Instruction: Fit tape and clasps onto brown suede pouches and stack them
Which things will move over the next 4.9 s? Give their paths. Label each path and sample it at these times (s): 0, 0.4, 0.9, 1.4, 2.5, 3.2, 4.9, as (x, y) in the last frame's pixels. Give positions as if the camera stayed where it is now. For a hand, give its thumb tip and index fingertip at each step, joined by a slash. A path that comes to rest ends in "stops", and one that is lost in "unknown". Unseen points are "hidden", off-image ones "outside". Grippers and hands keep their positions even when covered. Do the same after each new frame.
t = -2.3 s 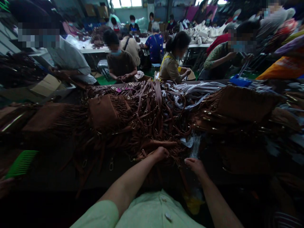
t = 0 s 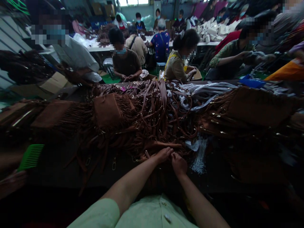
white tape coil with clasp: hidden hidden hidden (169, 94) (163, 136) (163, 149) (155, 157)
left hand: (172, 150)/(172, 154) (172, 150)/(172, 155) (176, 137)/(173, 140) (173, 97)/(171, 93) (164, 139)/(165, 136) (167, 157)/(159, 152) (171, 152)/(172, 152)

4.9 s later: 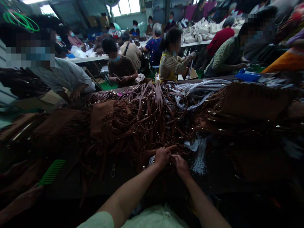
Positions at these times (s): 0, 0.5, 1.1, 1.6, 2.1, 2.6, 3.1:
white tape coil with clasp: (153, 161) (153, 162) (154, 163) (156, 163) (158, 166) (157, 164) (163, 172)
left hand: (170, 154)/(171, 154) (170, 155)/(173, 155) (170, 156)/(170, 151) (170, 157)/(169, 153) (164, 158)/(164, 155) (153, 160)/(153, 156) (156, 172)/(156, 166)
right hand: (175, 157)/(172, 157) (176, 149)/(176, 148) (171, 155)/(172, 155) (170, 157)/(170, 157) (169, 159)/(168, 159) (165, 168)/(161, 162) (171, 175)/(168, 172)

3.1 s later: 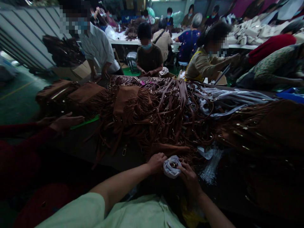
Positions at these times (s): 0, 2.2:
left hand: (165, 164)/(166, 159) (153, 167)/(157, 162)
right hand: (180, 172)/(177, 168) (157, 170)/(156, 170)

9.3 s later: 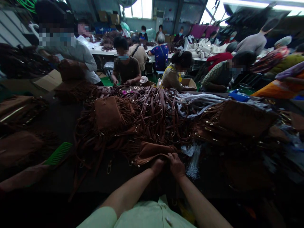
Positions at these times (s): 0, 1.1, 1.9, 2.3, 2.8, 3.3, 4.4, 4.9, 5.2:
right hand: (173, 162)/(169, 155) (180, 154)/(181, 157) (183, 160)/(184, 161) (191, 164)/(191, 167) (187, 161)/(185, 166) (188, 156)/(188, 155) (167, 167)/(166, 168) (169, 164)/(165, 165) (166, 161)/(165, 161)

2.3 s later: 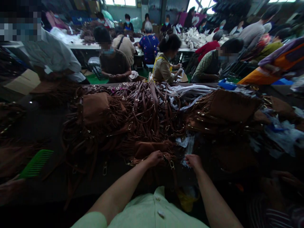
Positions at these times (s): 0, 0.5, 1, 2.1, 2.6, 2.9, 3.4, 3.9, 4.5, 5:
white tape coil with clasp: hidden hidden hidden hidden hidden hidden hidden hidden (167, 117) (162, 114)
left hand: (163, 159)/(164, 160) (163, 159)/(163, 160) (163, 159)/(163, 159) (163, 159)/(163, 158) (164, 158)/(162, 157) (163, 154)/(161, 154) (162, 123)/(162, 123) (164, 119)/(162, 118) (167, 121)/(164, 123) (157, 119)/(156, 120)
right hand: (186, 154)/(185, 157) (182, 152)/(181, 157) (182, 147)/(182, 147) (163, 160)/(163, 161) (164, 158)/(161, 159) (162, 155)/(161, 155) (163, 154)/(161, 155) (163, 155)/(160, 156) stops

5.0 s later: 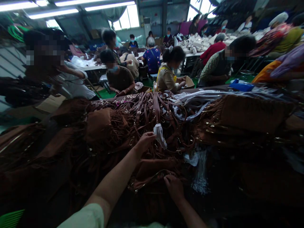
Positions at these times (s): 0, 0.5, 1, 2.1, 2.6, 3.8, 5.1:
white tape coil with clasp: (159, 132) (151, 165) (152, 165) (133, 176) stops
left hand: (156, 136)/(156, 137) (148, 160)/(149, 160) (153, 170)/(153, 162) (156, 168)/(157, 167) (160, 174)/(162, 172) (162, 175)/(162, 175) (165, 172)/(165, 172)
right hand: (166, 177)/(165, 179) (165, 178)/(164, 180) (165, 178)/(164, 179) (166, 176)/(164, 178) (164, 176)/(163, 176) (164, 177)/(164, 177) (171, 165)/(173, 164)

